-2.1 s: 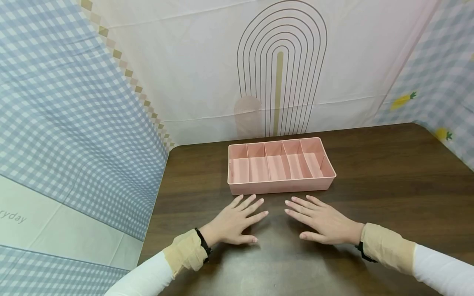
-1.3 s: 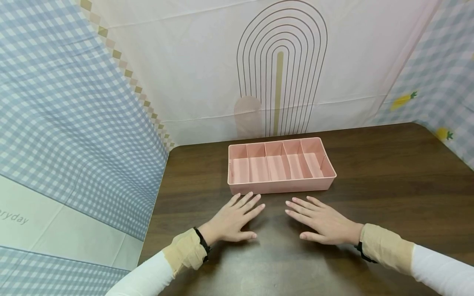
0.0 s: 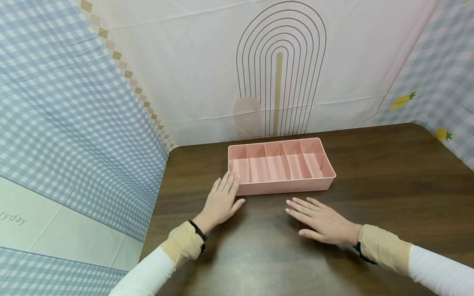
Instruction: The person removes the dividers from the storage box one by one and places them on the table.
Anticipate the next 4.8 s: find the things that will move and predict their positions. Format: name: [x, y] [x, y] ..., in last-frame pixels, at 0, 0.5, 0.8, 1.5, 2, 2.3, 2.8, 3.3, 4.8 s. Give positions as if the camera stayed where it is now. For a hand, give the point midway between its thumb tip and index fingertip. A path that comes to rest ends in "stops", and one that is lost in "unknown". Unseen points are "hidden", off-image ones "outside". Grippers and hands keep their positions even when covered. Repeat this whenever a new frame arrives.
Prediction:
left hand: [243, 187] [240, 185] [238, 184] [239, 182] [238, 185] [238, 186] [237, 184] [237, 185] [238, 177]
right hand: [294, 220] [294, 220] [294, 220] [293, 219] [290, 218] [287, 216] [280, 210] [277, 203] [263, 179]

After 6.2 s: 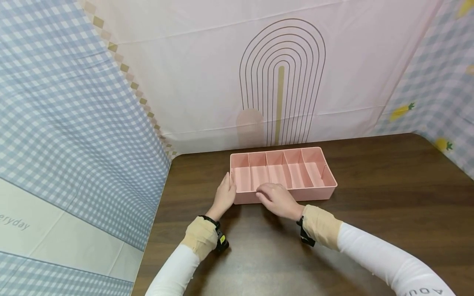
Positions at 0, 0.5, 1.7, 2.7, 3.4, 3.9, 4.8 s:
right hand: [258, 193] [258, 193] [254, 192] [254, 183] stops

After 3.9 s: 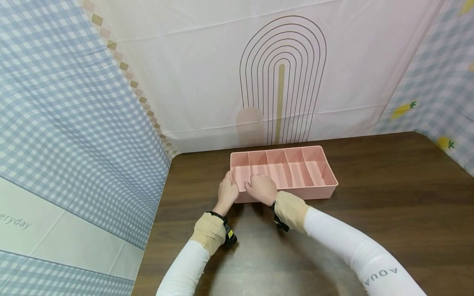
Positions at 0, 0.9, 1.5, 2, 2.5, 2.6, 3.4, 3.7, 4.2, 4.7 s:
right hand: [252, 185] [252, 184] [253, 185] [252, 184] [253, 182] [253, 182] [253, 178] stops

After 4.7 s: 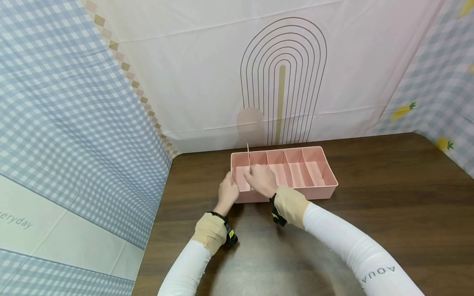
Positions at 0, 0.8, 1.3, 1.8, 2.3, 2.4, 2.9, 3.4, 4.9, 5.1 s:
pink plastic divider: [250, 164] [250, 162] [250, 161] [250, 160] [249, 160] [249, 160] [249, 162] [248, 168] [252, 186] [253, 190]
right hand: [253, 175] [254, 173] [254, 172] [255, 171] [256, 170] [255, 170] [257, 172] [258, 177] [268, 197] [268, 200]

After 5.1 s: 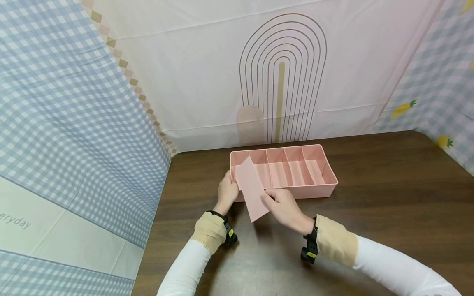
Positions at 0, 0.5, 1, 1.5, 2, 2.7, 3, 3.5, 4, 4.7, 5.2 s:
pink plastic divider: [253, 189] [254, 198] [255, 203] [257, 206] [259, 216] [260, 224] [262, 225] stops
right hand: [268, 199] [271, 208] [273, 212] [274, 216] [276, 224] [276, 233] [277, 234] [280, 235] [280, 239] [280, 242] [279, 243]

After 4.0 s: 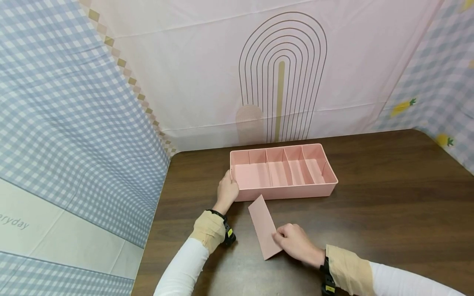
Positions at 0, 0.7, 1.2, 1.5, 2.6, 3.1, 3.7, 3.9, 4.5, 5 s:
right hand: [280, 239] [280, 242] [280, 243] [279, 243] [278, 243] [277, 246] [277, 246] [276, 242] [273, 218] [274, 210]

